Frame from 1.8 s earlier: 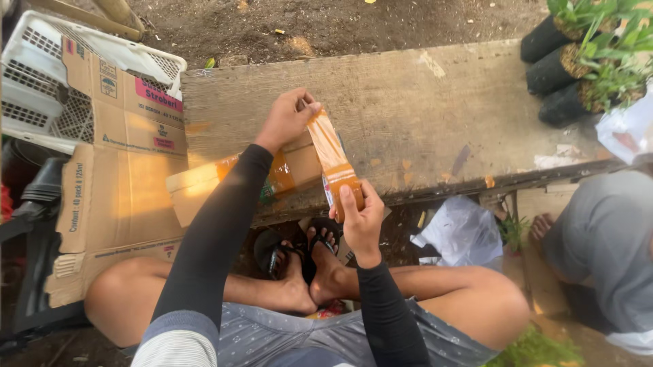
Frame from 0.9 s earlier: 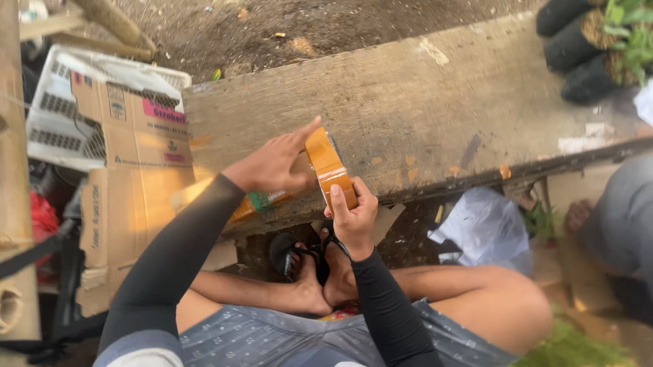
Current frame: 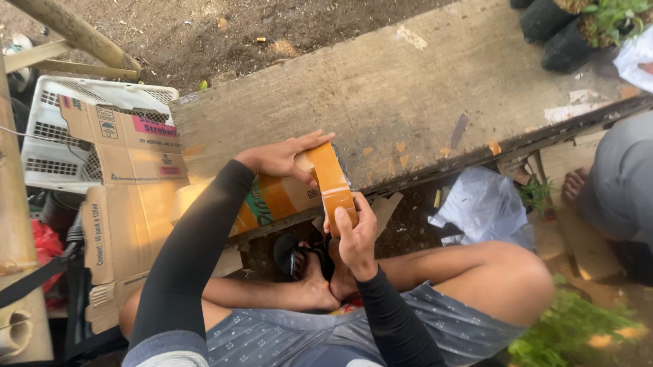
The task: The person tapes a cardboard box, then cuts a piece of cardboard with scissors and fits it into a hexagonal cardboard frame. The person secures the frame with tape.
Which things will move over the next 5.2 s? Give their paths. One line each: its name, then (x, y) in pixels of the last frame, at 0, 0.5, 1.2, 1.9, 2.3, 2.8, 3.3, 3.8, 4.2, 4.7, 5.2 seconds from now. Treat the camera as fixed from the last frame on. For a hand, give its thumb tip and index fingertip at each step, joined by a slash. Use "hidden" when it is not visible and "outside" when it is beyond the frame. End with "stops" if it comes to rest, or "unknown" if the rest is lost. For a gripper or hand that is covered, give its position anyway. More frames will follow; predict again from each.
long taped cardboard box: (260, 196) (251, 169) (252, 144) (265, 170) (257, 150) (253, 141) (254, 133) (268, 157) (258, 148) (257, 132) (264, 146)
orange packing tape roll: (340, 211) (326, 143) (331, 165) (349, 198) (333, 144) (328, 137) (337, 155) (343, 169) (337, 139) (333, 144) (343, 203)
left hand: (314, 183)/(334, 132) (311, 160)/(300, 119) (314, 128)/(302, 101) (328, 173)/(326, 127) (316, 119)/(314, 99) (317, 160)/(304, 100) (329, 145)/(307, 83) (321, 153)/(311, 134) (334, 162)/(308, 105) (334, 143)/(304, 85) (325, 160)/(314, 99)
right hand: (343, 204)/(337, 200) (327, 148)/(323, 142) (334, 158)/(328, 161) (352, 185)/(344, 190) (339, 144)/(337, 144) (332, 143)/(327, 136) (346, 137)/(334, 145) (346, 172)/(346, 165) (340, 139)/(336, 132) (338, 118)/(331, 132) (346, 190)/(340, 192)

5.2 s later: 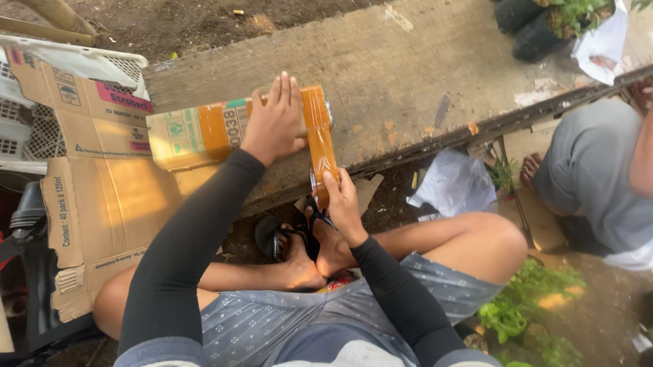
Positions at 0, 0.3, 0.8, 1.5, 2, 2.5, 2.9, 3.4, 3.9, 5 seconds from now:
orange packing tape roll: (325, 188) (327, 188) (325, 191) (332, 200) (332, 200) (331, 198) (330, 258) (299, 260) hidden hidden
small dark cutter blade: (442, 111) (442, 111) (442, 111) (442, 111) (405, 104) (372, 133) (377, 132) (384, 132) (393, 131) (393, 131)
left hand: (305, 143)/(294, 75) (315, 134)/(342, 106) (305, 148)/(314, 107) (339, 195)/(335, 164) (340, 197)/(336, 170) (340, 195)/(336, 170) (347, 264)/(346, 242) (315, 268)/(324, 235) unknown
right hand: (329, 173)/(322, 176) (330, 175)/(324, 177) (340, 177)/(324, 180) (443, 107)/(471, 115) (409, 108)/(405, 96) (365, 119)/(359, 112) (315, 149)/(303, 97) (362, 141)/(349, 71) (249, 238)/(184, 192) (276, 223)/(246, 194)

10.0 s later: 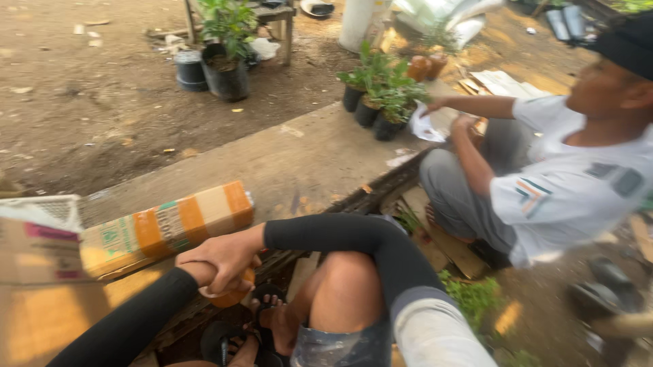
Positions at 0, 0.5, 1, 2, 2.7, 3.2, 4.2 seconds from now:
long taped cardboard box: (170, 228) (160, 228) (202, 191) (227, 173) (198, 213) (213, 215) (186, 251)
orange packing tape roll: hidden (162, 332) (184, 330) (185, 338) (183, 341) (190, 274) (217, 219)
right hand: (211, 295)/(181, 280) (216, 240)/(180, 187) (216, 202)/(198, 166) (226, 226)/(208, 184) (236, 219)/(189, 182) (241, 192)/(222, 168) (277, 207)/(260, 173)

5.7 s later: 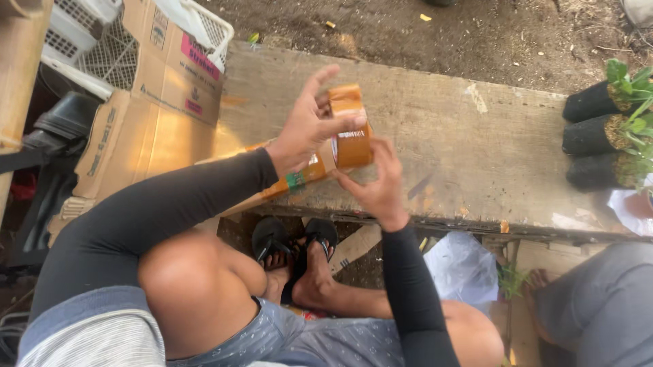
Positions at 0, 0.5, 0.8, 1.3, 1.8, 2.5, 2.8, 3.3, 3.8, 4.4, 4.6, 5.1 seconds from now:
long taped cardboard box: (284, 175) (284, 175) (284, 175) (284, 175) (284, 175) (289, 165) (288, 164) (289, 168) (289, 149) (290, 149) (289, 149) (285, 167)
orange packing tape roll: (350, 141) (356, 175) (348, 175) (349, 176) (351, 173) (353, 185) (350, 203) (346, 189) (348, 184) (342, 208) (340, 208) (336, 196)
left hand: (354, 118)/(336, 69) (355, 124)/(359, 101) (340, 120)/(339, 86) (326, 110)/(321, 103) (324, 122)/(324, 91) (320, 178)/(335, 110) (318, 176)/(333, 109) (318, 170)/(336, 125) (326, 177)/(320, 129) (327, 180)/(315, 134) (325, 178)/(315, 133) (318, 160)/(326, 130)
right hand: (337, 179)/(358, 143) (346, 197)/(355, 177) (342, 200)/(352, 176) (354, 172)/(349, 177) (356, 167)/(351, 173) (362, 180)/(353, 185) (358, 198)/(350, 202) (347, 207)/(350, 190) (358, 180)/(349, 182) (346, 206)/(342, 206) (342, 207)/(337, 206) (340, 209)/(341, 197)

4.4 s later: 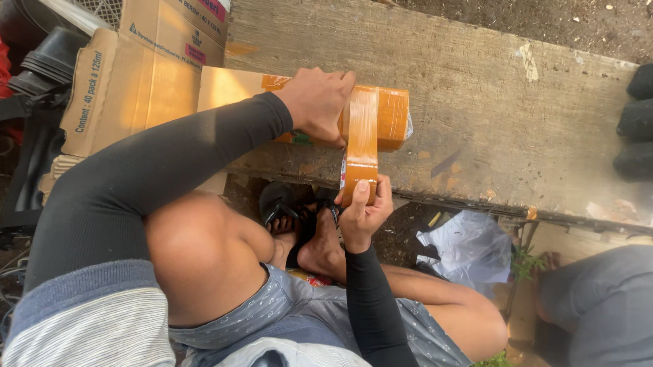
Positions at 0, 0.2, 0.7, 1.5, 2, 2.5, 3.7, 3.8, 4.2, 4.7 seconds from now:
long taped cardboard box: (304, 109) (303, 109) (298, 130) (296, 97) (296, 99) (294, 116) (297, 73) (297, 76) (301, 80) (300, 83)
orange packing tape roll: (359, 182) (356, 183) (356, 171) (353, 161) (347, 175) (354, 181) (338, 158) (338, 164) (337, 175) (343, 177)
left hand: (344, 148)/(335, 93) (341, 147)/(334, 92) (337, 126)/(347, 89) (338, 143)/(339, 59) (337, 146)/(338, 59) (334, 148)/(329, 86) (330, 113)/(343, 34) (330, 118)/(344, 35) (317, 145)/(380, 90) (333, 191)/(350, 123)
right hand: (364, 182)/(359, 180) (360, 182)/(354, 180) (358, 187)/(360, 172) (369, 150)/(356, 152) (356, 169)/(348, 168) (364, 177)/(356, 172) (347, 147)/(338, 148) (344, 155)/(338, 155) (343, 168)/(336, 161) (358, 180)/(341, 162)

